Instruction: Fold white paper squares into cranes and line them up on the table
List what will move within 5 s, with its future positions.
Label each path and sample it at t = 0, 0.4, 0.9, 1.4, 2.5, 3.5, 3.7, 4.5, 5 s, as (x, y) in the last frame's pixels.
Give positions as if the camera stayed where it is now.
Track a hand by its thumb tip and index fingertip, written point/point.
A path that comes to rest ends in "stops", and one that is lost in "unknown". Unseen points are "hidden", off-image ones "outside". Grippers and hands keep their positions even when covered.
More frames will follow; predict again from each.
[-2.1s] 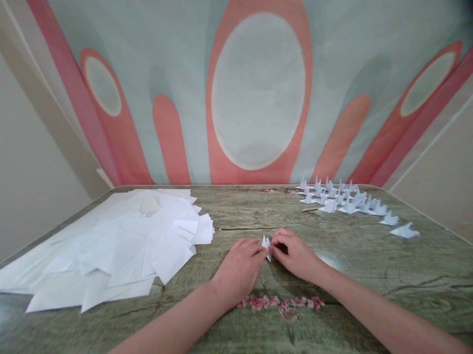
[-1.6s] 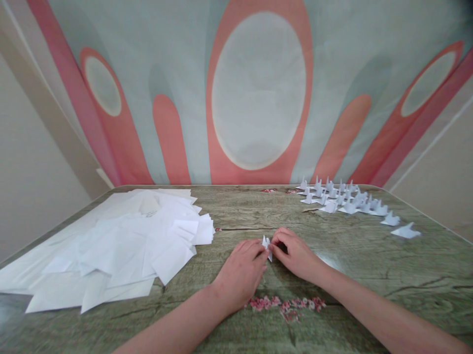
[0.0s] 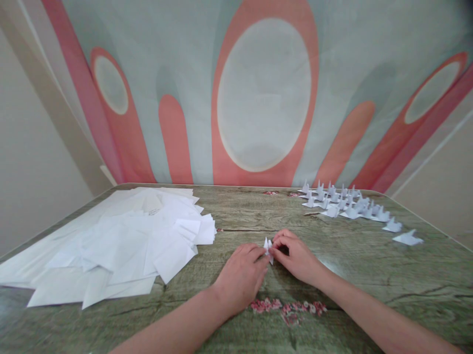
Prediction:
left hand: (267, 272)/(275, 260) (269, 272)/(275, 259) (267, 269)/(274, 258) (264, 270)/(274, 255) (264, 274)/(273, 253) (262, 270)/(273, 254) (261, 270)/(272, 254) (261, 262)/(262, 239) (261, 255)/(261, 238)
right hand: (272, 249)/(274, 254) (272, 246)/(275, 252) (273, 245)/(274, 250) (273, 244)/(274, 249) (272, 244)/(277, 245) (273, 245)/(279, 248) (272, 248)/(278, 247) (271, 252)/(273, 256) (268, 255)/(269, 260)

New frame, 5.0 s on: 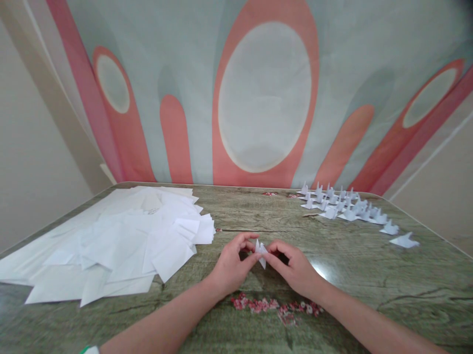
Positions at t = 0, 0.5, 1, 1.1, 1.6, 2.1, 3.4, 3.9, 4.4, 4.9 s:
white paper crane: (261, 253) (261, 251) (261, 248) (261, 248) (255, 241) (260, 245) (265, 254) (263, 255) stops
left hand: (259, 255)/(259, 238) (260, 254)/(259, 239) (260, 252)/(258, 239) (260, 252)/(259, 239) (255, 243)/(250, 233) (260, 251)/(257, 237) (258, 259)/(264, 260) (259, 263)/(262, 265) (259, 261)/(261, 262) (259, 257)/(259, 260)
right hand: (266, 256)/(267, 260) (265, 258)/(269, 263) (265, 260)/(272, 268) (265, 260)/(273, 269) (263, 262)/(270, 269) (269, 254)/(269, 259) (275, 261)/(270, 264) (269, 263)/(268, 268) (269, 258)/(268, 263) (266, 256)/(268, 261)

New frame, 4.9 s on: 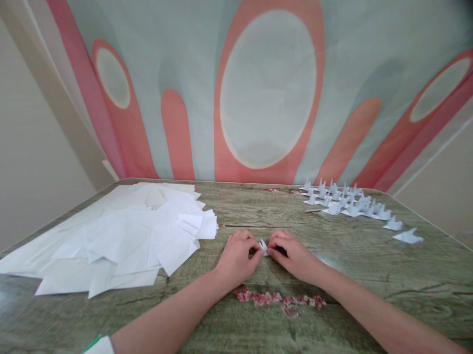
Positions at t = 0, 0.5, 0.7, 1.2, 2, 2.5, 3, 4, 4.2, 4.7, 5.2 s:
left hand: (262, 252)/(262, 254) (262, 252)/(262, 248) (263, 251)/(262, 247) (263, 252)/(263, 246) (262, 252)/(260, 245) (272, 272)/(267, 253) (269, 272)/(267, 253) (265, 269)/(264, 250) (267, 271)/(264, 252) (271, 275)/(266, 256) (278, 282)/(270, 253)
right hand: (269, 251)/(271, 255) (269, 251)/(271, 255) (270, 250)/(271, 255) (270, 250)/(271, 254) (269, 250)/(271, 253) (268, 250)/(271, 252) (267, 251)/(270, 251) (274, 259)/(264, 254) (275, 261)/(266, 256) (272, 258)/(264, 253) (271, 249)/(263, 253)

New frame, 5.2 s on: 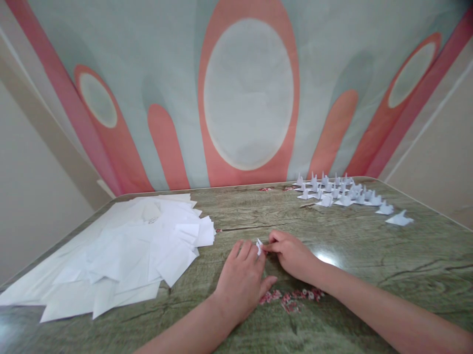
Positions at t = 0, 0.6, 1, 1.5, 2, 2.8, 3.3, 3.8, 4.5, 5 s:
left hand: (276, 280)/(267, 253) (274, 279)/(268, 256) (271, 277)/(264, 255) (261, 264)/(263, 263) (253, 251)/(256, 247) (257, 256)/(257, 253) (259, 256)/(257, 256) (260, 257)/(261, 259) (260, 253)/(262, 257) (257, 251)/(260, 255)

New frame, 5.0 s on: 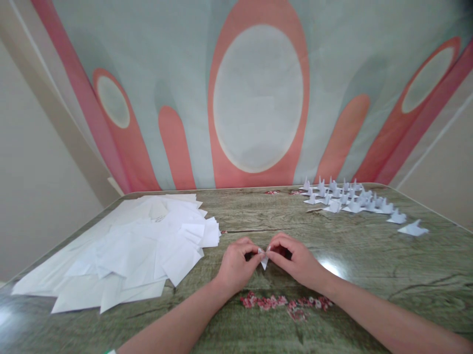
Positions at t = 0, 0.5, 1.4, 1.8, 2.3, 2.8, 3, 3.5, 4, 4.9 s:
white paper crane: (265, 259) (264, 258) (268, 254) (267, 253) (268, 254) (272, 258) (269, 258) (271, 254) (268, 249) (270, 247)
left hand: (263, 254)/(265, 259) (262, 255)/(264, 259) (263, 251)/(265, 254) (262, 251)/(262, 256) (263, 252)/(265, 247) (265, 255)/(269, 250) (268, 257)/(268, 257) (269, 259)/(271, 260) (267, 256)/(268, 260) (264, 257)/(275, 257)

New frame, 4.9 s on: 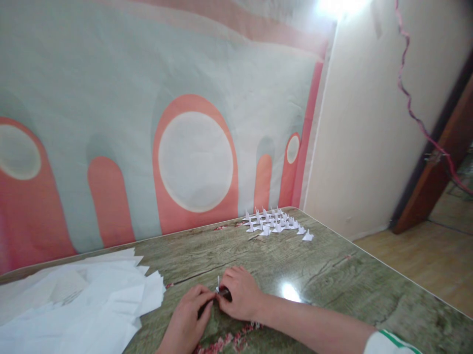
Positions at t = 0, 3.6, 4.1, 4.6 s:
white paper crane: (218, 288) hidden hidden (294, 220)

